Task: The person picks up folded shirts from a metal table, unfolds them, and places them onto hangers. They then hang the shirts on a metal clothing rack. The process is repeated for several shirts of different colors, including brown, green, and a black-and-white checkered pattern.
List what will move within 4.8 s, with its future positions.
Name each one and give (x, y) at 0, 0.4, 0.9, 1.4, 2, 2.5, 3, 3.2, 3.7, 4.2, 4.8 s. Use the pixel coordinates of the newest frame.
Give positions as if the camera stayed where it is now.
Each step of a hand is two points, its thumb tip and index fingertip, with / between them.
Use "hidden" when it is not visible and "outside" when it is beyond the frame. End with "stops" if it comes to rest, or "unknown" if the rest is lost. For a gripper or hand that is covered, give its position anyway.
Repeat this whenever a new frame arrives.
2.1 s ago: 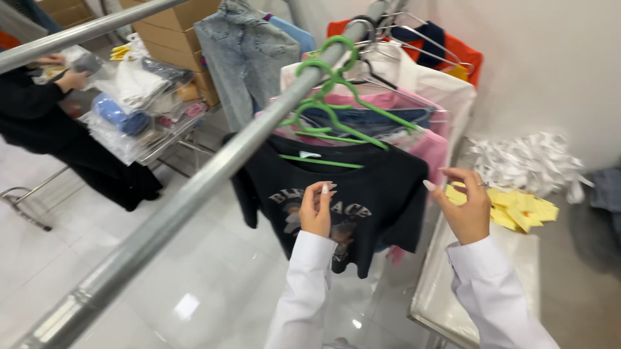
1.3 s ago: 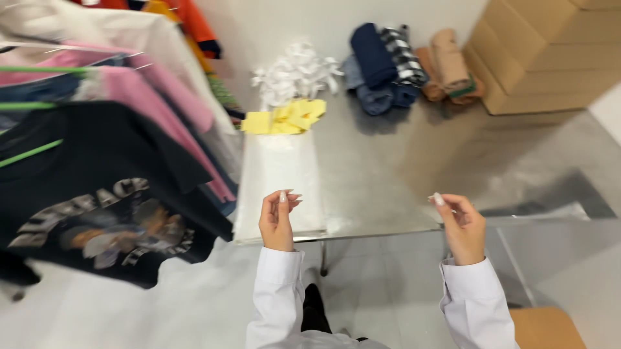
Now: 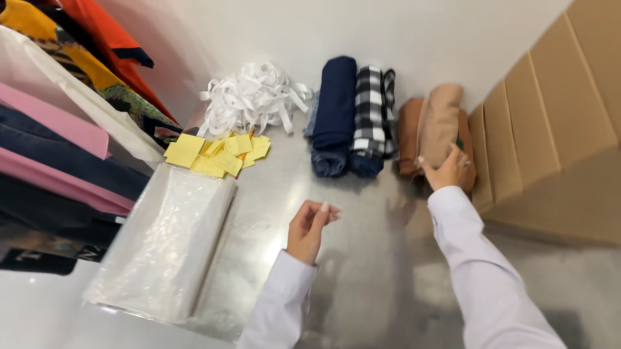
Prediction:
tan shirt: (440, 124) (437, 128) (385, 215) (273, 327) outside outside outside outside outside outside outside
left hand: (328, 205)/(330, 214) (354, 208)/(357, 216) (366, 206)/(372, 215) outside/(269, 306) outside outside outside outside outside outside outside
right hand: (423, 160)/(451, 144) (431, 149)/(454, 137) (399, 262)/(408, 229) outside/(308, 321) outside outside outside outside outside outside outside

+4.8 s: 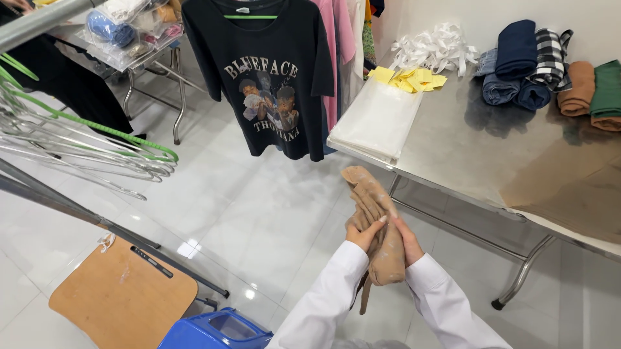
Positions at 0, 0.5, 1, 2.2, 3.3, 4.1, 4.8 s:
tan shirt: (378, 225) (381, 245) (362, 241) (379, 239) (304, 230) (196, 232) (193, 216)
left hand: (398, 215)/(369, 215) (388, 231)/(380, 215) (375, 228)/(362, 216) (380, 218)/(373, 220) (235, 215)/(237, 212) (148, 206)/(158, 203) (179, 193)/(188, 193)
right hand: (388, 210)/(375, 206) (371, 217)/(372, 207) (374, 210)/(370, 217) (392, 215)/(386, 223) (361, 179)/(357, 182) (193, 158)/(188, 151) (178, 155)/(173, 149)

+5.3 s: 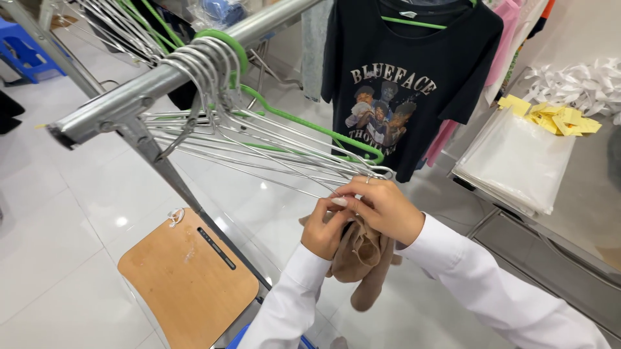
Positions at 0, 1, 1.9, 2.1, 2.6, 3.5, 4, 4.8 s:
tan shirt: (361, 257) (348, 247) (370, 273) (372, 271) (380, 287) (559, 320) outside (500, 327)
silver wire hanger: hidden hidden hidden (245, 168) (259, 158) (485, 200) outside outside
left hand: (347, 212)/(353, 216) (302, 199)/(302, 194) (316, 204)/(320, 204) (315, 201)/(318, 201) (315, 193)/(317, 192) (526, 239)/(542, 242) (584, 269)/(558, 280) (544, 301)/(509, 285)
right hand: (341, 196)/(334, 197) (351, 175)/(343, 174) (377, 191)/(359, 185) (379, 191)/(357, 181) (381, 187)/(357, 173) outside/(593, 280) outside outside

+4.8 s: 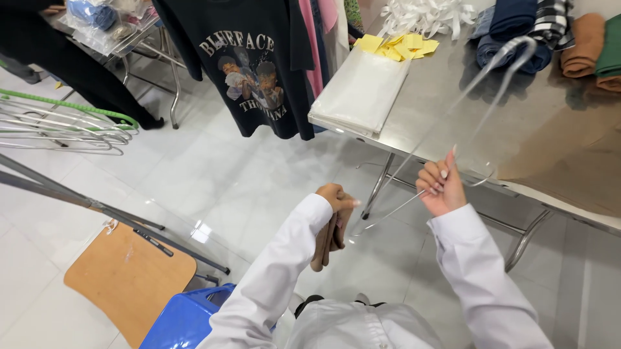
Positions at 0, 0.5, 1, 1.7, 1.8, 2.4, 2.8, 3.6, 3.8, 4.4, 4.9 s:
tan shirt: (332, 236) (347, 248) (363, 226) (389, 218) (391, 224) (378, 231) (364, 213) (326, 209) (330, 207) (350, 206) (363, 212)
silver wire hanger: (437, 170) (395, 202) (417, 192) (397, 192) (389, 193) (392, 191) (360, 185) (325, 177) (327, 175) (339, 186) (353, 201)
left hand: (358, 205)/(342, 201) (359, 197)/(353, 202) (329, 186)/(327, 192) (333, 188)/(325, 185) (341, 186)/(334, 184) (349, 191)/(343, 188) (324, 181)/(318, 182) (291, 178)/(285, 179) (293, 176)/(287, 176) (301, 186)/(296, 185) (315, 201)/(318, 200)
right hand: (452, 150)/(446, 178) (410, 177)/(414, 199) (439, 169)/(427, 180) (402, 172)/(404, 181) (382, 169)/(395, 187) (395, 166)/(401, 187) (411, 186)/(406, 178) (432, 173)/(425, 160) (423, 169)/(420, 165) (442, 161)/(435, 155) (464, 149)/(456, 144)

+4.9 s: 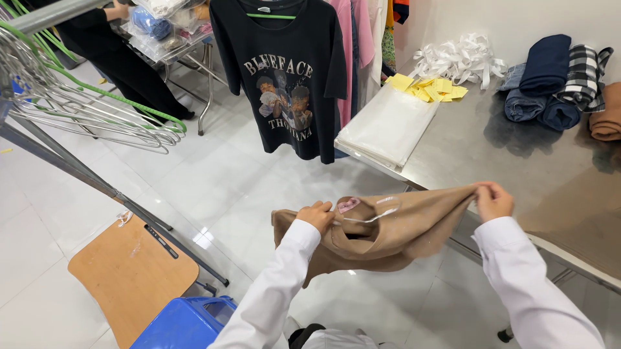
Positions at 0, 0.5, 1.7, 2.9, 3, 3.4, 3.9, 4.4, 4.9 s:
tan shirt: (374, 238) (362, 242) (366, 234) (277, 76) (279, 72) (287, 85) (277, 92) stops
silver wire hanger: (367, 225) (361, 201) (366, 184) outside outside outside outside hidden hidden
left hand: (327, 220)/(330, 219) (320, 205)/(319, 203) (301, 180)/(300, 180) (249, 57)/(251, 56) (248, 57)/(250, 56) (246, 61)/(249, 61) (282, 75)/(284, 74) (408, 134)/(411, 134) (504, 115)/(506, 117)
right hand: (482, 190)/(474, 184) (475, 227)/(466, 216) (419, 197)/(415, 193) (295, 16)/(295, 14) (294, 14)/(294, 11) (300, 22)/(300, 9) (362, 50)/(363, 44) (555, 178)/(557, 176) (610, 175)/(595, 182)

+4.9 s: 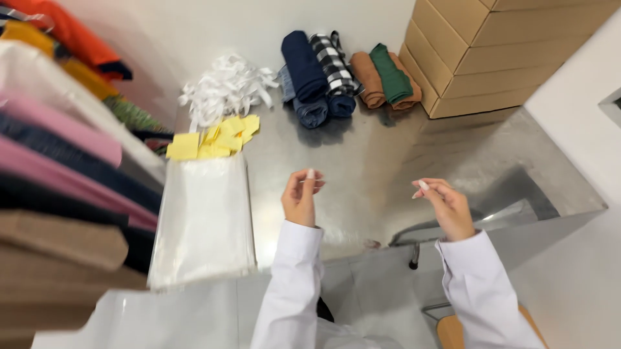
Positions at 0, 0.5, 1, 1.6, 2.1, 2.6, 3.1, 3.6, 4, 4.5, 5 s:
dark green garment: (391, 75) (391, 75) (391, 75) (389, 85) (374, 153) (342, 199) (359, 263) (364, 331) outside outside outside
left hand: (312, 172)/(314, 171) (333, 136)/(336, 139) (342, 124)/(339, 132) (366, 133)/(366, 140) (373, 140)/(356, 150) (327, 176)/(334, 184) (284, 246)/(296, 243) (252, 343)/(267, 328) outside outside (335, 339)/(320, 317)
right hand: (422, 185)/(417, 195) (398, 140)/(393, 150) (395, 108)/(395, 115) (392, 114)/(396, 117) (402, 167)/(402, 171) (346, 190)/(347, 180) (402, 198)/(398, 194) (448, 233)/(441, 229) (428, 263)/(430, 252) (448, 288)/(451, 275) outside

